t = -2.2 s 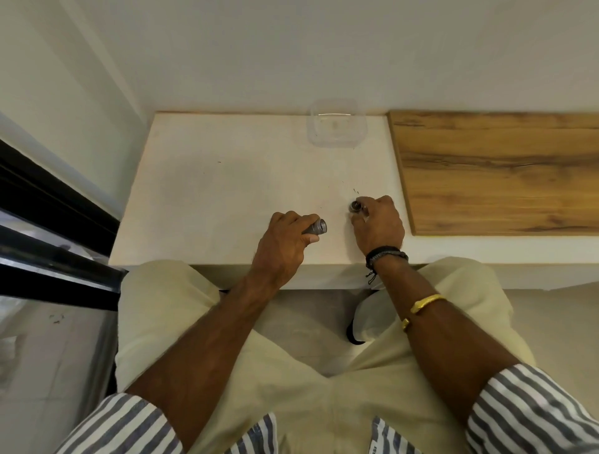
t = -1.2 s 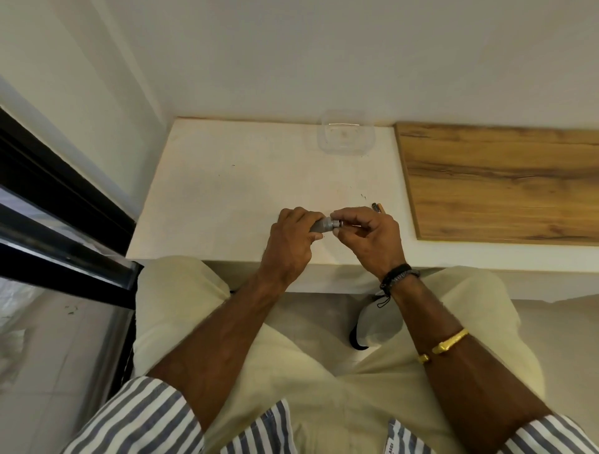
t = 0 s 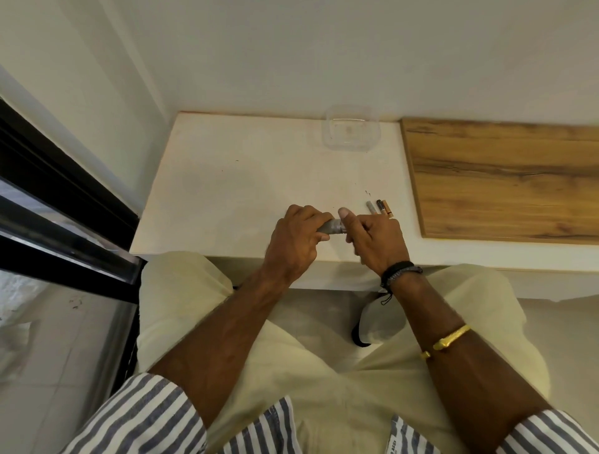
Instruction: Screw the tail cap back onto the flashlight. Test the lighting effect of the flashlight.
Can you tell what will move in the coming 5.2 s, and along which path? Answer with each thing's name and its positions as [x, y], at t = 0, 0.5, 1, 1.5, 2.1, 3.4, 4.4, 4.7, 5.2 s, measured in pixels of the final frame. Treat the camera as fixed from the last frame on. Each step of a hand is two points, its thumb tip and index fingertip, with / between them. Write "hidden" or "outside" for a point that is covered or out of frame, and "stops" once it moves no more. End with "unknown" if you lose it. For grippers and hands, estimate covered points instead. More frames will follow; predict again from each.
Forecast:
silver flashlight: [326, 227] [326, 229] [323, 227] [324, 227] [327, 228] [325, 228] [357, 229] [358, 226] [359, 224]
flashlight tail cap: [343, 227] [342, 229] [338, 225] [340, 225] [341, 228] [342, 223] [386, 222] [387, 219] [389, 218]
left hand: [323, 232]/[327, 217] [324, 235]/[327, 220] [320, 232]/[324, 218] [321, 232]/[324, 218] [324, 233]/[328, 220] [331, 233]/[329, 219] [262, 192]/[303, 204] stops
right hand: [343, 209]/[346, 239] [344, 210]/[346, 239] [339, 219]/[340, 227] [341, 223]/[341, 223] [343, 213]/[347, 237] [340, 214]/[344, 228] [380, 217]/[371, 214] [384, 214]/[372, 213] [386, 215]/[376, 214]

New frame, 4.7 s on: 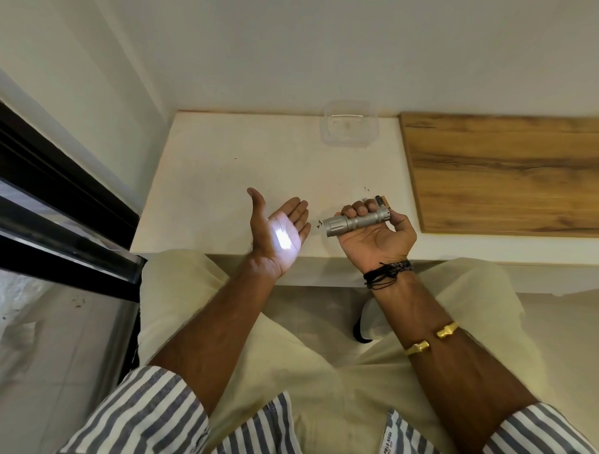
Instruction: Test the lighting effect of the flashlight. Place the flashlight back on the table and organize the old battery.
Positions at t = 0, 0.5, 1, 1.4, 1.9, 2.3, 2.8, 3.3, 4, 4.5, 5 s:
silver flashlight: [357, 222] [358, 220] [350, 216] [360, 185] [373, 191] [369, 197] [380, 212] [373, 218] [334, 207] [309, 183] [293, 113]
flashlight tail cap: [386, 214] [387, 214] [373, 200] [375, 201] [387, 195] [400, 195] [407, 203] [403, 211] [340, 194] [313, 170] [298, 100]
left hand: [260, 188]/[302, 199] [262, 189]/[304, 200] [260, 189]/[302, 200] [253, 189]/[294, 197] [249, 190]/[287, 198] [258, 189]/[298, 202] [266, 188]/[306, 206] [263, 191]/[303, 204] [328, 223]/[320, 207] [308, 196]/[302, 184] [294, 128]/[290, 119]
right hand: [382, 210]/[370, 208] [384, 211]/[374, 210] [349, 204]/[350, 198] [350, 197]/[362, 178] [364, 194]/[373, 180] [385, 188]/[377, 183] [409, 199]/[388, 194] [400, 208]/[388, 206] [326, 205]/[333, 192] [303, 191]/[313, 173] [290, 121]/[298, 106]

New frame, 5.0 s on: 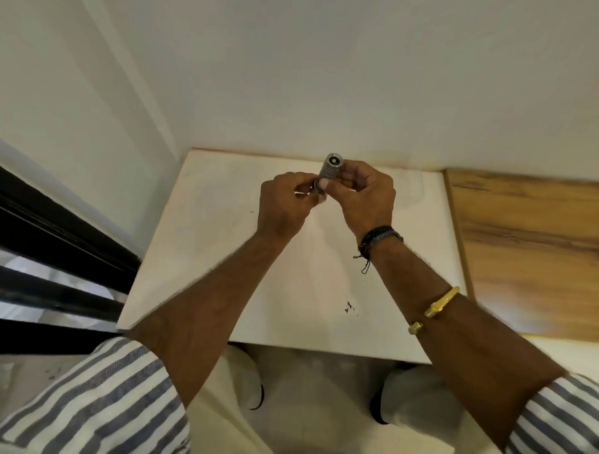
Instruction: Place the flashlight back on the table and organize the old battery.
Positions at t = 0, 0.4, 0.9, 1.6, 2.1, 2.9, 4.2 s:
silver flashlight: [327, 174] [318, 161] [317, 161] [317, 147] stops
flashlight tail cap: [334, 161] [322, 146] [319, 147] [319, 133] stops
grey battery with orange end: hidden hidden hidden hidden hidden [423, 300] [397, 188]
black and copper batteries: [429, 287] [429, 287] [429, 287] [429, 287] [429, 287] [429, 287] [406, 180]
left hand: [325, 192]/[321, 179] [313, 177]/[317, 168] [312, 174]/[315, 166] [312, 160]/[316, 151] [310, 163]/[301, 152] [410, 287]/[420, 272] [386, 184]/[386, 183]
right hand: [323, 185]/[334, 166] [316, 167]/[324, 152] [313, 166]/[321, 152] [314, 153]/[322, 139] [326, 156]/[337, 144] [443, 284]/[443, 276] [405, 182]/[407, 181]

